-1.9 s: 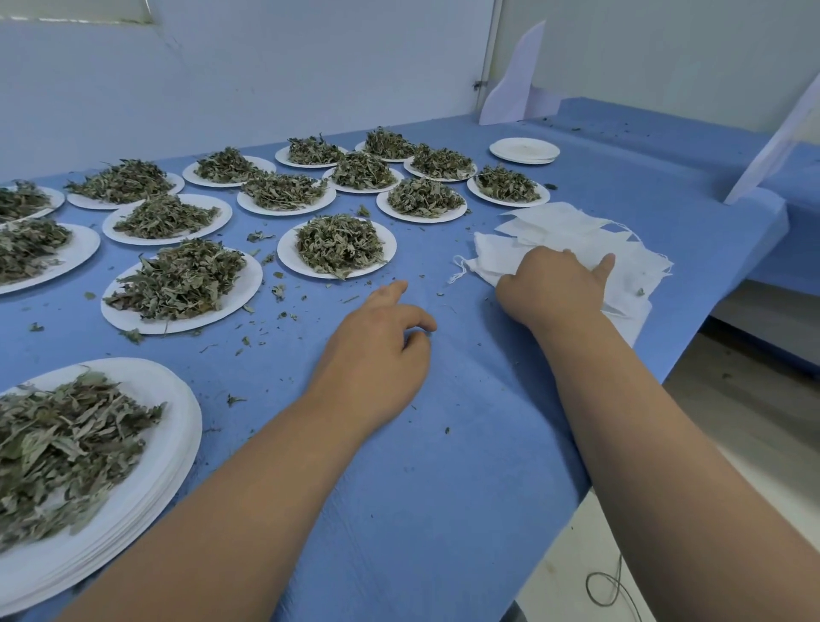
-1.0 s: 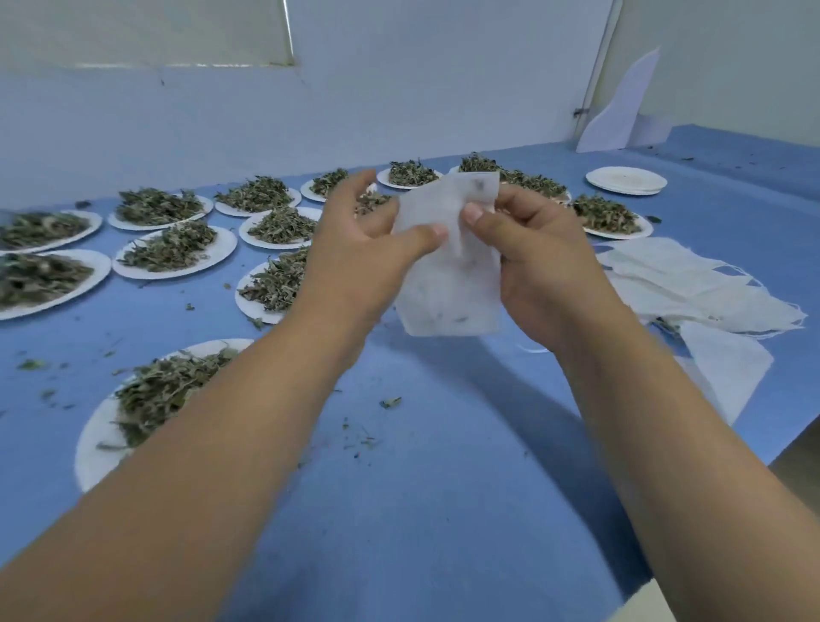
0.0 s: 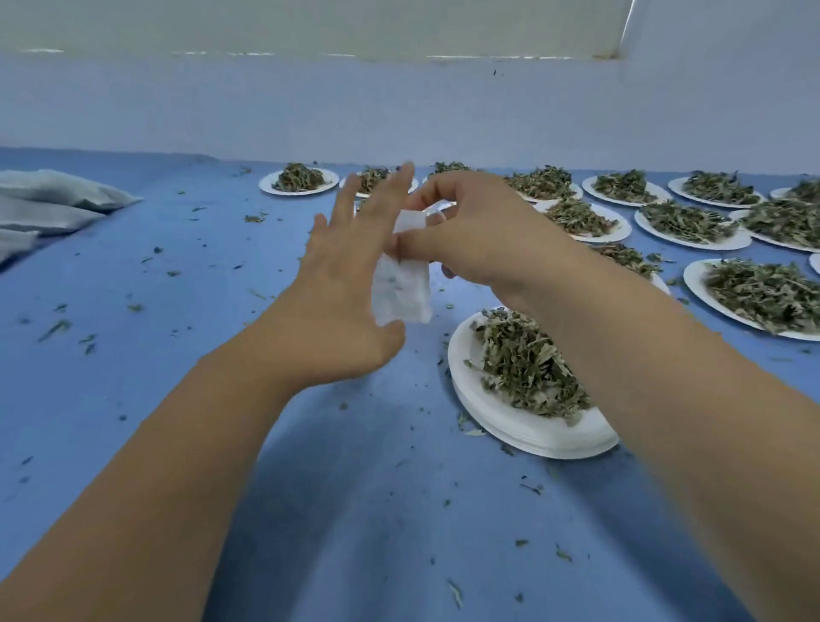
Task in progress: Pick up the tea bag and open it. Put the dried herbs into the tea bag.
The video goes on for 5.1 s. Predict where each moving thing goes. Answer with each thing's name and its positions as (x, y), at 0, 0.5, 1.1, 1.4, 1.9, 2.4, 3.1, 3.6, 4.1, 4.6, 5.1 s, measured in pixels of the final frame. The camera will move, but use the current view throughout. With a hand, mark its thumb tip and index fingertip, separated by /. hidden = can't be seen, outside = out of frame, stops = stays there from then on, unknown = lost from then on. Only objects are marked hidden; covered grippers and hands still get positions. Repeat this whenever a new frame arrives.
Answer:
white drawstring tea bag: (402, 272) (372, 258) (370, 270) (381, 276) (379, 306) (383, 308) (399, 294) (421, 301) (471, 295) (479, 317) (501, 335)
bunch of dried green herbs: (525, 365) (525, 365) (525, 365) (525, 365) (525, 365) (525, 365) (525, 365) (525, 365) (546, 353) (572, 315) (541, 325)
left hand: (403, 316)/(406, 164) (380, 282)/(377, 186) (387, 260)/(380, 281) (398, 275)/(415, 264) (416, 346)/(412, 279) (411, 319)/(395, 308) unknown
right hand: (388, 245)/(405, 222) (355, 203)/(382, 219) (408, 262)/(394, 252) (413, 266)/(404, 266) (415, 283)/(407, 287) (360, 344)/(391, 358) (365, 328)/(407, 337) (489, 328)/(471, 286) (534, 343)/(524, 315) (557, 300)/(552, 261) (524, 334)/(537, 314)

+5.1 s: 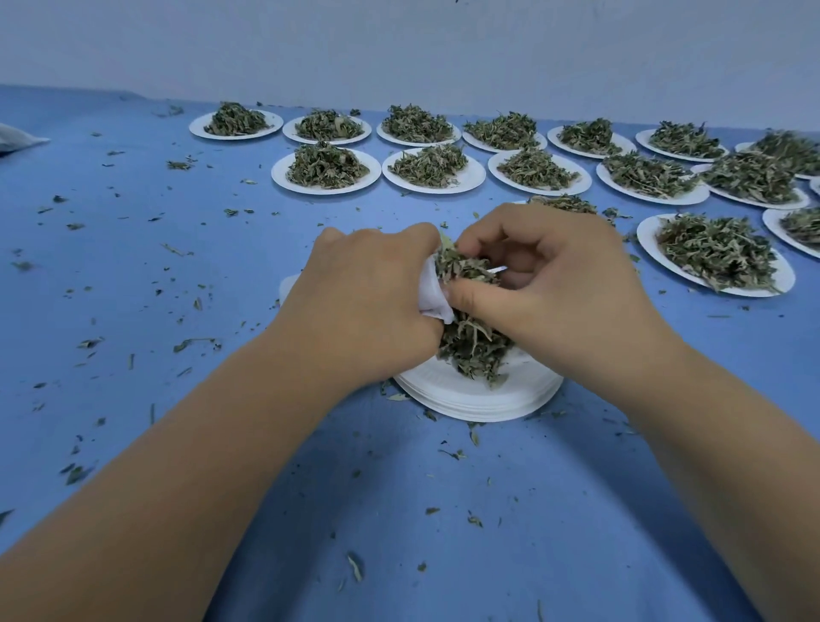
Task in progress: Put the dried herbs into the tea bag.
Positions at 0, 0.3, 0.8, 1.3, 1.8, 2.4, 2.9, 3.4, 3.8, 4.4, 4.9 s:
white drawstring tea bag: (430, 292) (435, 297) (424, 295) (431, 295) (424, 289) (419, 283) (419, 285) (423, 247) (424, 254) (405, 265) (424, 276)
bunch of dried green herbs: (461, 280) (459, 287) (457, 289) (450, 285) (448, 271) (439, 263) (439, 266) (464, 331) stops
left hand: (430, 312)/(416, 283) (429, 321)/(432, 278) (417, 309)/(421, 273) (422, 313)/(434, 270) (426, 306)/(430, 252) (422, 300)/(424, 260) (444, 305)/(467, 183) (448, 286)/(427, 235) (424, 288)/(435, 249) (421, 280)/(420, 262) (422, 301)/(436, 249)
right hand: (446, 290)/(459, 268) (465, 301)/(438, 286) (462, 282)/(448, 257) (455, 293)/(448, 272) (464, 283)/(469, 266) (467, 308)/(420, 285) (471, 313)/(425, 297) (466, 256)/(449, 237) (439, 289)/(419, 253) (484, 314)/(416, 280) (459, 269)/(464, 242)

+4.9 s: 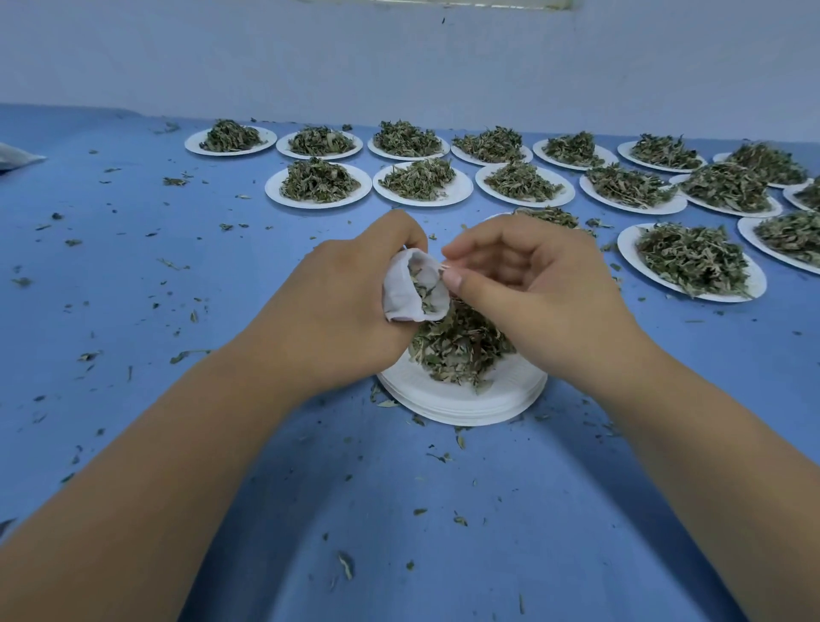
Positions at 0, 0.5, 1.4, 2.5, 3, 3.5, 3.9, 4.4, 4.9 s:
white drawstring tea bag: (410, 287) (382, 273) (360, 256) (383, 252) (375, 239) (371, 230) (363, 246) (372, 270) (376, 228)
left hand: (409, 311)/(421, 262) (374, 288)/(388, 259) (357, 269)/(360, 244) (397, 271)/(393, 250) (406, 251)/(398, 238) (399, 243)/(390, 228) (372, 253)/(377, 218) (382, 272)/(398, 239) (381, 294)/(381, 215)
right hand: (443, 280)/(446, 255) (491, 264)/(493, 257) (452, 257)/(448, 245) (407, 287)/(429, 272) (425, 267)/(438, 266) (412, 245)/(418, 231) (390, 244)/(371, 247) (405, 287)/(375, 292) (431, 224)/(401, 216)

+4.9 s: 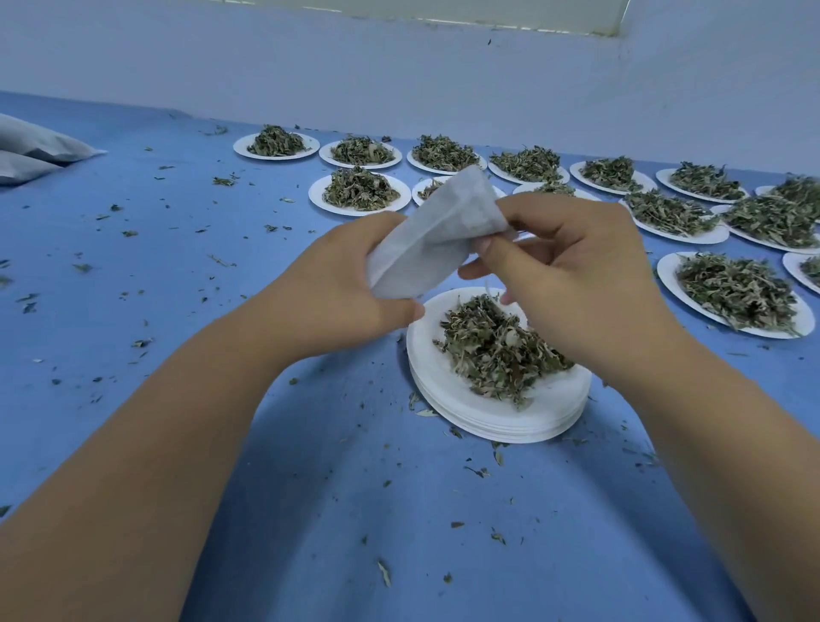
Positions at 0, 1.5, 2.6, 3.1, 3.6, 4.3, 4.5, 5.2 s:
white drawstring tea bag: (429, 240) (456, 253) (369, 333) (371, 314) (376, 285) (348, 199) (341, 196) (338, 240)
left hand: (427, 304)/(433, 228) (445, 222)/(469, 206) (445, 251)/(429, 252) (430, 226)/(416, 260) (413, 195)/(411, 231) (358, 236)/(344, 136) (343, 241)/(331, 147) (378, 259)/(355, 184)
right hand: (485, 240)/(459, 231) (439, 277)/(438, 278) (436, 291)/(423, 303) (375, 346)/(407, 336) (392, 331)/(402, 318) (346, 179)/(351, 203) (386, 199)/(384, 204) (392, 206)/(347, 196)

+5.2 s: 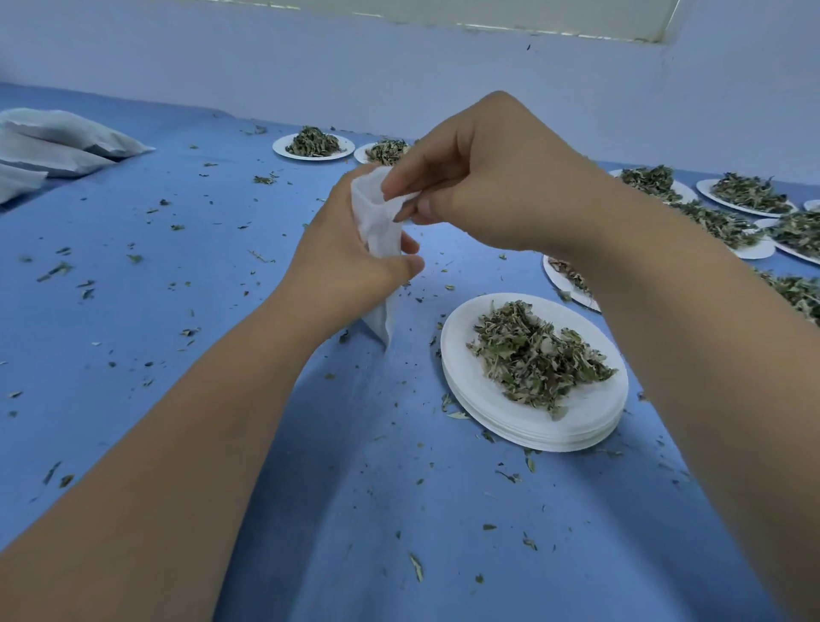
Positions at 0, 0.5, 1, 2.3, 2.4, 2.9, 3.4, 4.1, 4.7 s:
white drawstring tea bag: (379, 241) (454, 272) (465, 296) (508, 327) (503, 324) (511, 328) (503, 317) (469, 297) (469, 302)
bunch of dried green herbs: (534, 355) (532, 355) (580, 311) (536, 329) (529, 327) (548, 387) (548, 387) (520, 370) (530, 385)
left hand: (416, 261)/(397, 186) (413, 297)/(448, 248) (433, 305)/(440, 283) (493, 340)/(492, 317) (490, 337)/(491, 317) (494, 339)/(498, 324) (497, 331)/(485, 321) (461, 306)/(445, 300) (458, 307)/(446, 307)
right hand: (435, 210)/(393, 199) (503, 384)/(482, 306) (529, 301)/(523, 276) (532, 319)/(536, 314) (524, 319)/(514, 317) (525, 318)/(527, 317) (561, 332)/(506, 313) (491, 388)/(471, 330) (490, 385)/(485, 370)

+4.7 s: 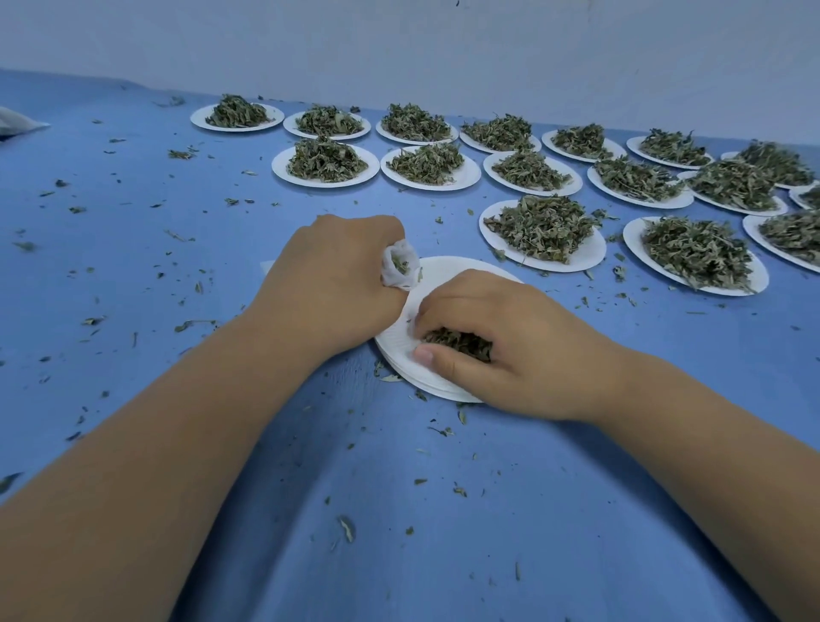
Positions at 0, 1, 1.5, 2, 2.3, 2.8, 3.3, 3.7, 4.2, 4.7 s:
white drawstring tea bag: (398, 265) (413, 250) (415, 255) (424, 265) (426, 262) (439, 286) (451, 297) (446, 288) (435, 242) (456, 235)
bunch of dried green herbs: (459, 341) (477, 202) (443, 227) (434, 239) (448, 261) (455, 278) (472, 265) (470, 257) (477, 250) (469, 262)
left hand: (389, 272)/(374, 272) (404, 264)/(388, 254) (408, 263)/(396, 258) (416, 269)/(398, 261) (420, 270)/(413, 254) (431, 293)/(434, 263) (446, 291)/(467, 242) (466, 296)/(487, 232) (447, 225)/(436, 225) (443, 253)/(440, 265)
right hand: (419, 344)/(417, 332) (502, 120)/(485, 166) (450, 191)/(445, 183) (443, 207)/(438, 226) (437, 220)/(445, 241) (450, 286)/(447, 264) (440, 284)/(460, 277) (458, 269)/(453, 256) (469, 262)/(474, 238) (464, 269)/(478, 253)

